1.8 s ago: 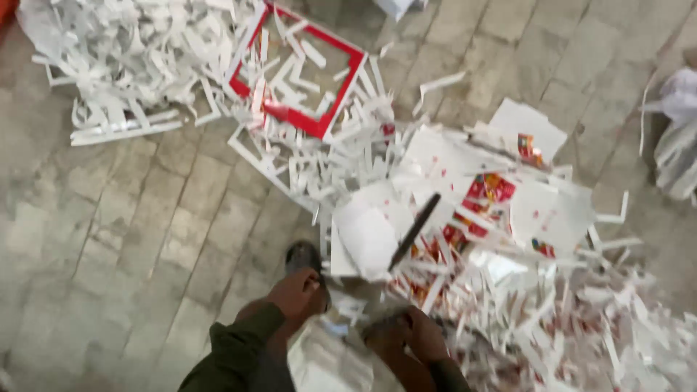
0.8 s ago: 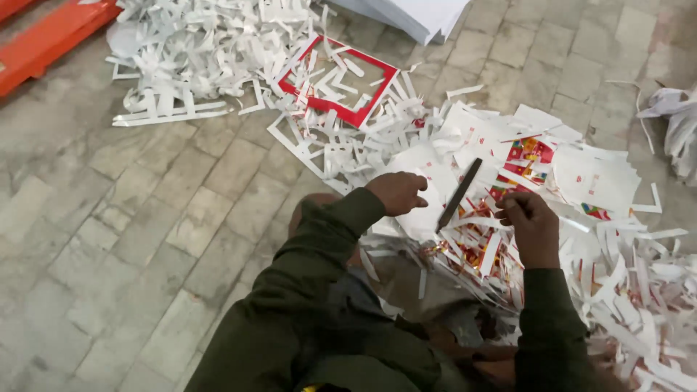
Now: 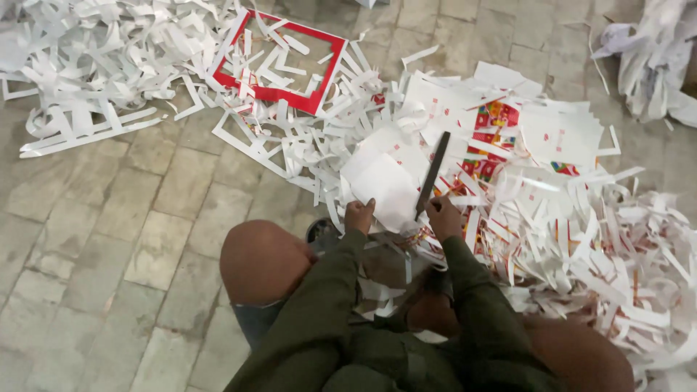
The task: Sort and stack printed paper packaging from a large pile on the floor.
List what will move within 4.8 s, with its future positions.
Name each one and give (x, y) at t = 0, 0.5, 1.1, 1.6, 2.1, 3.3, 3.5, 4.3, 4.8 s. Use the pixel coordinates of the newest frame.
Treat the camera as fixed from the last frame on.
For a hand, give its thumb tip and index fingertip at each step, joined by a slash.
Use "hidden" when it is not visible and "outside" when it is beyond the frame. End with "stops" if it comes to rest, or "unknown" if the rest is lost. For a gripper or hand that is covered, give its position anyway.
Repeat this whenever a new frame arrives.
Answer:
stack of white printed igp packaging blanks: (387, 191) (389, 175) (460, 208) (517, 210) (514, 208) (591, 216) (485, 221) (357, 173) (341, 101)
left hand: (373, 201)/(362, 206) (386, 183)/(375, 184) (447, 238)/(447, 223) (407, 218)/(405, 211) (447, 235)/(448, 224) (404, 257)/(404, 239) (405, 219)/(399, 191) (325, 191)/(328, 177) (288, 141)/(297, 112)
right hand: (426, 206)/(431, 205) (426, 198)/(431, 195) (453, 224)/(454, 216) (518, 236)/(531, 222) (514, 233)/(515, 224) (591, 250)/(599, 239) (515, 238)/(524, 224) (406, 156)/(412, 149) (387, 157)/(406, 140)

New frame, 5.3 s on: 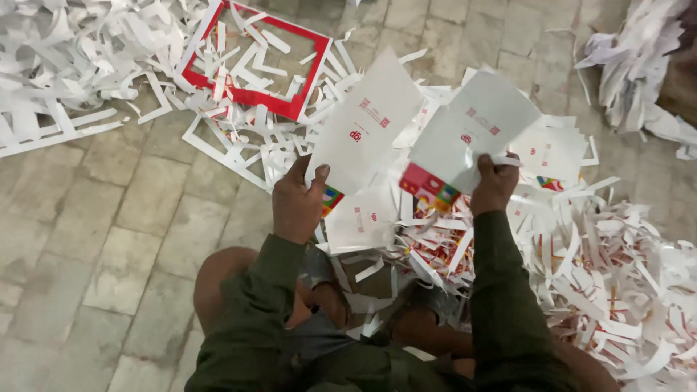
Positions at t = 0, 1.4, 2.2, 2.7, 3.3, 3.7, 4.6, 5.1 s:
stack of white printed igp packaging blanks: (363, 131) (384, 155) (296, 144) (376, 156) (407, 217) (419, 211) (413, 214) (441, 215)
white igp packaging blank: (360, 218) (360, 218) (366, 229) (463, 200) hidden hidden hidden hidden
left hand: (324, 168)/(321, 156) (345, 195)/(329, 175) (273, 181)/(264, 165) (343, 195)/(333, 179) (397, 246)/(397, 231) (419, 262)/(408, 226) (387, 225)/(387, 216) (406, 239)/(401, 227)
right hand: (481, 158)/(491, 153) (440, 230)/(445, 219) (385, 229)/(388, 225) (485, 232)/(487, 224) (420, 242)/(424, 230) (423, 241)/(419, 235) (443, 244)/(459, 223) (465, 241)/(470, 234)

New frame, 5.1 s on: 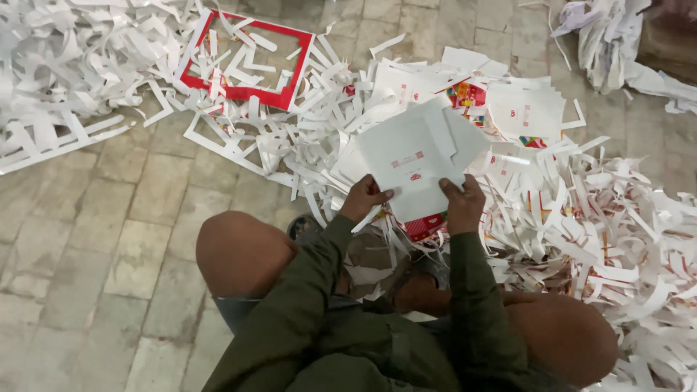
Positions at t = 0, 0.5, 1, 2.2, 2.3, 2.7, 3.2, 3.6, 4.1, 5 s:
stack of white printed igp packaging blanks: (419, 163) (407, 176) (445, 185) (446, 213) (444, 213) (435, 216) (426, 220) (426, 220) (453, 196) (455, 199)
left hand: (390, 191)/(386, 184) (367, 176)/(365, 189) (346, 180)/(348, 174) (430, 203)/(434, 176) (433, 211)/(436, 174) (415, 204)/(422, 184) (408, 215)/(418, 193) (391, 193)/(401, 188) (392, 188)/(378, 148) (374, 177)/(376, 176)
right hand: (442, 181)/(446, 176) (430, 192)/(442, 187) (465, 200)/(474, 193) (461, 212)/(467, 199) (457, 212)/(464, 200) (449, 214)/(457, 200) (439, 219)/(442, 202) (440, 219)/(444, 210) (481, 205)/(481, 192) (481, 203)/(483, 197)

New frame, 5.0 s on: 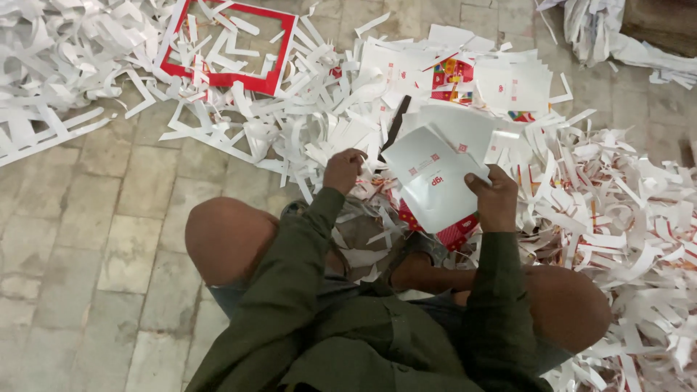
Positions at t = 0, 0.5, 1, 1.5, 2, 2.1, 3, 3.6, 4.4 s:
stack of white printed igp packaging blanks: (441, 174) (429, 143) (396, 175) (394, 173) (389, 167) (386, 170) (392, 183) (402, 147) (370, 112)
left hand: (361, 159)/(364, 158) (399, 165)/(385, 132) (381, 175)/(375, 151) (396, 182)/(380, 145) (382, 175)/(373, 149) (378, 176)/(367, 146) (369, 186)/(377, 173) (378, 166)/(373, 154) (338, 145)/(326, 131)
right hand: (467, 176)/(469, 171) (455, 162)/(459, 154) (408, 180)/(415, 167) (396, 179)/(402, 171) (404, 173)/(411, 165) (403, 175)/(412, 167) (404, 189)/(404, 177) (417, 183)/(418, 165) (437, 175)/(432, 164)

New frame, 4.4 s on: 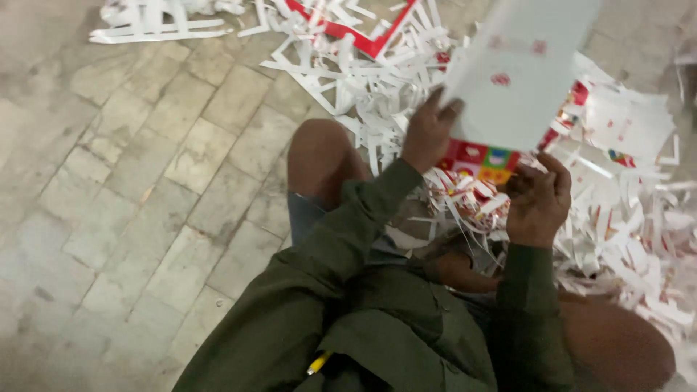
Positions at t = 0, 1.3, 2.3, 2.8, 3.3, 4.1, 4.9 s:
stack of white printed igp packaging blanks: (506, 82) outside outside outside outside (532, 88) (438, 169)
long dark metal file: (498, 116) (498, 116) (513, 95) (505, 114) stops
left hand: (458, 104)/(447, 88) outside outside outside outside (466, 87)/(477, 73) (422, 178)/(421, 171)
right hand: (544, 172)/(542, 159) (430, 194)/(429, 187) (505, 130)/(518, 124) (461, 147)/(478, 134) (474, 159)/(487, 154) (476, 163)/(480, 158) (474, 163)/(482, 162)

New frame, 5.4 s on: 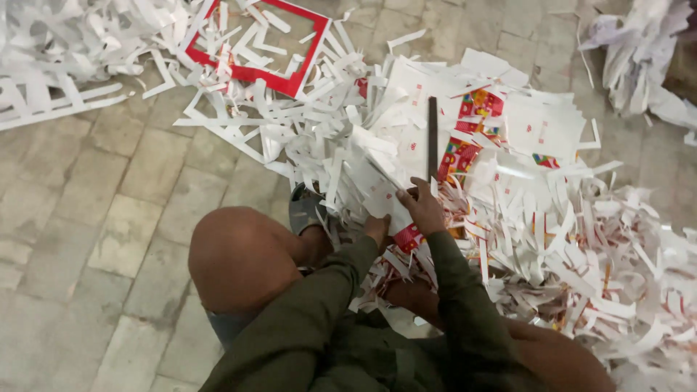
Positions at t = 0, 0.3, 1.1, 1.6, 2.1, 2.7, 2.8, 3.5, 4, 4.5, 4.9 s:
stack of white printed igp packaging blanks: (383, 191) (381, 189) (416, 218) (408, 220) (397, 223) (446, 211) (443, 207) (438, 183) (423, 198) (431, 201) (434, 198)
left hand: (392, 230)/(388, 217) (398, 226)/(388, 226) (380, 214)/(389, 203) (385, 209)/(371, 195) (371, 213)/(368, 199) (341, 180)/(335, 159) (360, 177)/(343, 144) (411, 192)/(406, 157) (399, 203)/(404, 168) (405, 208)/(397, 183) (396, 195)/(392, 191)
right hand: (400, 194)/(411, 182) (405, 202)/(412, 191) (446, 220)/(434, 211) (444, 218)/(443, 210) (432, 224)/(436, 218) (475, 232)/(481, 223) (471, 228)/(477, 219) (436, 212)/(445, 203) (427, 228)/(435, 216) (441, 220)/(447, 211) (448, 227)/(450, 213)

